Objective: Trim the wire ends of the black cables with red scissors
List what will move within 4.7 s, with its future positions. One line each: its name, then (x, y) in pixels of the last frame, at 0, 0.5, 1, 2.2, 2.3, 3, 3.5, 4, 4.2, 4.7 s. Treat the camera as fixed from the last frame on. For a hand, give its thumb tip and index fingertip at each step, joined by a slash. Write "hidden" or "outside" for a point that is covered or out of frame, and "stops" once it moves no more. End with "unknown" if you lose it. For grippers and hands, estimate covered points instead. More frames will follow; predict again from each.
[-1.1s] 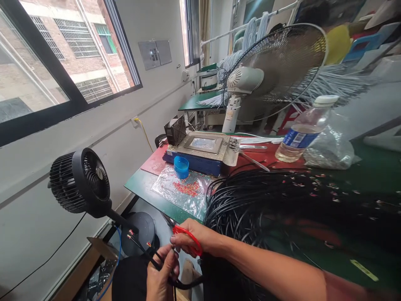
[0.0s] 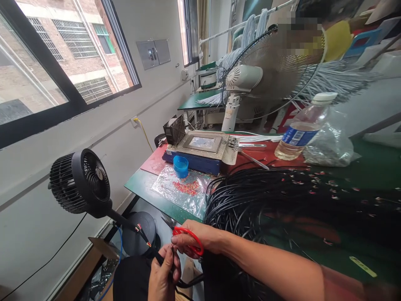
red-handled scissors: (182, 234) (182, 235) (182, 235) (182, 230) (182, 230) (182, 232) (182, 227) stops
left hand: (170, 246)/(177, 256) (173, 251)/(179, 259) (173, 250)/(178, 259) (170, 246)/(169, 243) (170, 246)/(169, 244) (171, 245)/(169, 244) (169, 244)/(173, 244) (172, 245)/(176, 248) (172, 246)/(175, 245) (171, 246)/(174, 244)
right hand: (172, 241)/(183, 252) (172, 244)/(185, 252) (173, 247)/(185, 253) (172, 243)/(172, 243) (172, 244)/(173, 244) (171, 246)/(176, 247) (172, 237)/(175, 239) (171, 235)/(176, 239) (171, 239)/(177, 242) (173, 239)/(175, 243)

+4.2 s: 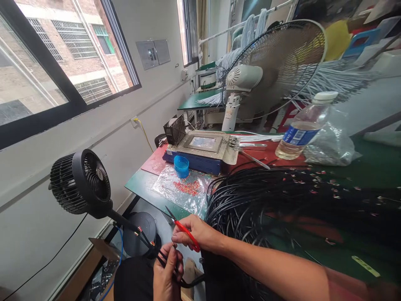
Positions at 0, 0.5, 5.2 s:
red-handled scissors: (182, 228) (182, 228) (207, 129)
black cable with stripped end: (176, 264) (176, 265) (208, 152)
right hand: (172, 239)/(178, 242) (174, 240)/(176, 243) (203, 127)/(206, 132)

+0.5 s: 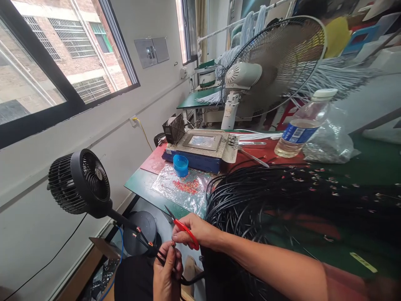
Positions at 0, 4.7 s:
red-handled scissors: (182, 227) (206, 128)
black cable with stripped end: (175, 264) (207, 151)
right hand: (173, 239)/(176, 242) (202, 126)/(205, 131)

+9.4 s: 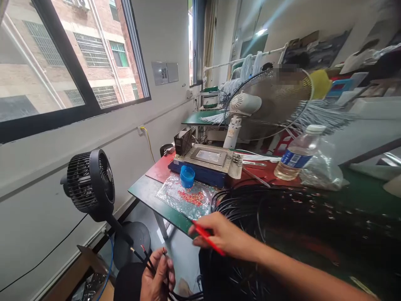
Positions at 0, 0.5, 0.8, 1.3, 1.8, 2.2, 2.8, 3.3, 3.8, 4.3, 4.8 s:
red-handled scissors: (203, 234) (184, 236) (181, 257) (182, 257) (184, 255) (184, 234) (185, 236) (186, 239) (186, 238) (188, 241) (190, 248)
bunch of black cables: (155, 275) (156, 274) (159, 282) (160, 282) (161, 282) (169, 280) (174, 282) (176, 282) (175, 282) (174, 283) (174, 285)
black cable with stripped end: (167, 268) (165, 268) (160, 266) (161, 266) (162, 263) (170, 262) (176, 266) (177, 268) (176, 268) (177, 269) (180, 272)
left hand: (165, 254)/(165, 249) (166, 250)/(164, 250) (159, 248)/(158, 249) (161, 246)/(162, 252) (162, 245)/(162, 247) (171, 252)/(168, 248) (175, 251)/(177, 255) (174, 250)/(176, 261) (175, 250)/(178, 263) (176, 251)/(179, 264) (179, 257)/(184, 270)
right hand: (194, 240)/(194, 238) (174, 246)/(173, 244) (176, 274)/(184, 262) (175, 265)/(190, 261) (181, 256)/(194, 259) (174, 238)/(181, 251) (177, 245)/(186, 254) (179, 249)/(191, 259) (175, 241)/(186, 255) (176, 247)/(189, 260) (179, 256)/(192, 267)

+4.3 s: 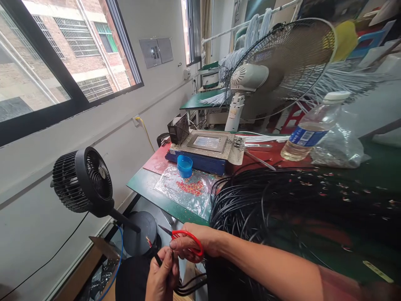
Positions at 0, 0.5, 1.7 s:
right hand: (169, 245)/(183, 256) (172, 254)/(187, 264) (168, 236)/(180, 246)

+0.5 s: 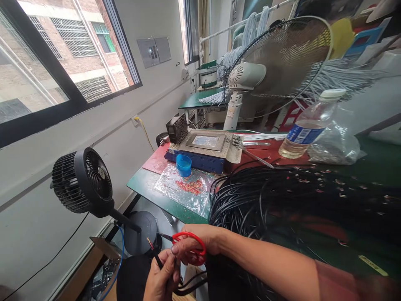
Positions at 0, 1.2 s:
red-handled scissors: (184, 242) (183, 228)
right hand: (172, 253)/(186, 262) (168, 235)/(179, 244)

